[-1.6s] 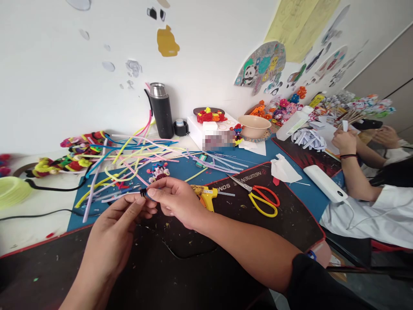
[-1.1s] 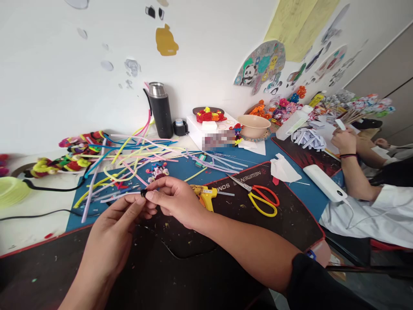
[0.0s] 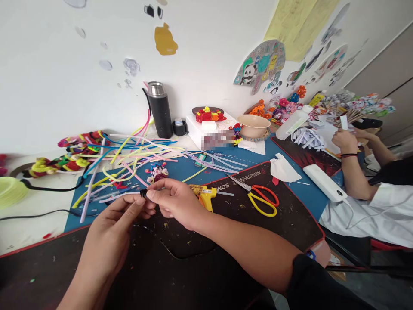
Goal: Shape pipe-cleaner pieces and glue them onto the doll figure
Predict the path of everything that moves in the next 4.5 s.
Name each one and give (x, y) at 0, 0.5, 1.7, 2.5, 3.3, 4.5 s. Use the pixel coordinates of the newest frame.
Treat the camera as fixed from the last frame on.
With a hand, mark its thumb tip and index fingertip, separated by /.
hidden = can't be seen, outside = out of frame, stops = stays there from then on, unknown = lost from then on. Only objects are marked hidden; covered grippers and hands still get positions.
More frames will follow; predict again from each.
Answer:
small black pipe-cleaner piece: (143, 193) (144, 194) (143, 201) stops
right hand: (137, 195)/(149, 193) (135, 201)/(148, 194) (134, 206)/(149, 201) (132, 208)/(149, 204) (134, 210)/(148, 204) (139, 197)/(148, 203)

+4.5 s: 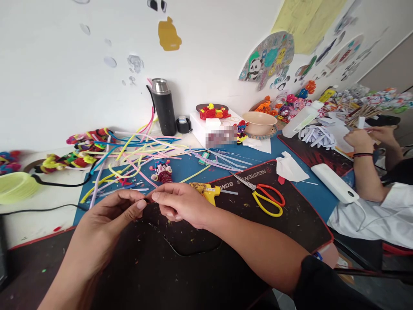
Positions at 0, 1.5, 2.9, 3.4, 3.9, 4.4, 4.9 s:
left hand: (148, 200)/(143, 197) (152, 199)/(144, 199) (142, 197)/(139, 193) (110, 187)/(100, 195) unknown
right hand: (142, 194)/(151, 200) (145, 193)/(150, 195) (139, 203)/(152, 201) (139, 202)/(152, 201) (139, 201)/(153, 201) (139, 206)/(152, 204) (139, 207)/(152, 204)

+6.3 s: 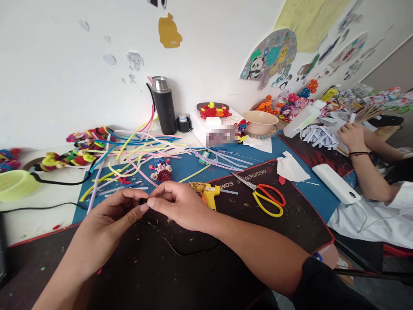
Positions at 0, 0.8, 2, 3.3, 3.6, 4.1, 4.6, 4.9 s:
left hand: (150, 203)/(148, 197) (152, 203)/(147, 197) (149, 205)/(145, 197) (142, 198)/(141, 200) (145, 197)/(142, 202) (139, 197)/(137, 200) (140, 197)/(138, 202) (141, 196)/(139, 202)
right hand: (137, 207)/(150, 204) (137, 205)/(148, 203) (138, 206)/(150, 205) (148, 200)/(150, 201) (148, 201)/(150, 202) (147, 196)/(147, 199) (144, 204)/(148, 203) (144, 206)/(148, 208)

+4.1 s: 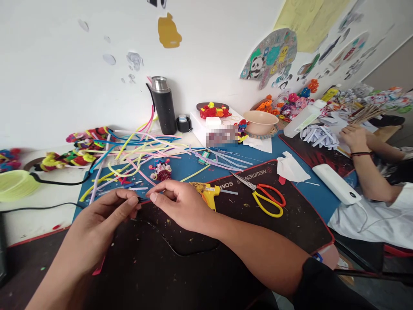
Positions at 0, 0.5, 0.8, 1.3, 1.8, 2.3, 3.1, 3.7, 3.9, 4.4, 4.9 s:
small black pipe-cleaner piece: (143, 201) (143, 201) (143, 202) (142, 201) (144, 198) (143, 196) (139, 199) (122, 192) (125, 192) (178, 216) (200, 214)
left hand: (138, 197)/(136, 200) (140, 197)/(137, 202) (141, 196)/(138, 202) (138, 194)/(139, 194) (142, 199)/(140, 195) (145, 200)/(143, 199) (144, 201)/(142, 199) (132, 195)/(127, 194) (135, 196)/(130, 195) (190, 222)/(179, 216) (213, 219)/(200, 220)
right hand: (146, 197)/(147, 199) (143, 205)/(148, 203) (143, 206)/(148, 208) (141, 211)/(148, 210) (144, 203)/(149, 203) (135, 203)/(148, 203) (133, 208)/(149, 207) (128, 211)/(144, 211) (151, 204)/(161, 210) (219, 200)/(222, 207) (208, 196)/(216, 206)

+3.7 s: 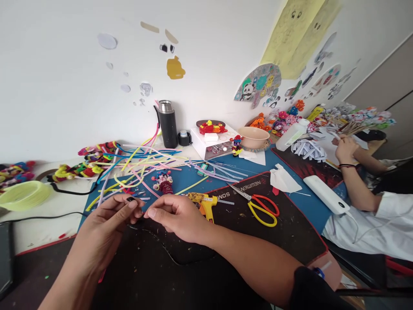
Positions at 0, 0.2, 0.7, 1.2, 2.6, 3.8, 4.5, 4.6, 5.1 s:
small black pipe-cleaner piece: (131, 200) (133, 200) (179, 222) (198, 221) (167, 209) hidden (162, 174) stops
yellow hot glue gun: (206, 202) (206, 202) (206, 202) (207, 203) (210, 203) (197, 195) (200, 188) (201, 186) (201, 182)
left hand: (140, 202)/(134, 202) (143, 203)/(136, 203) (190, 226)/(180, 223) (210, 225)/(198, 228) (180, 214)/(172, 212) unknown
right hand: (137, 215)/(148, 218) (157, 209)/(164, 217) (216, 209)/(220, 216) (207, 206)/(214, 215) (208, 217)/(207, 220) (199, 201)/(192, 214) (200, 192)/(191, 207) (201, 188)/(193, 204) (206, 182)/(191, 201)

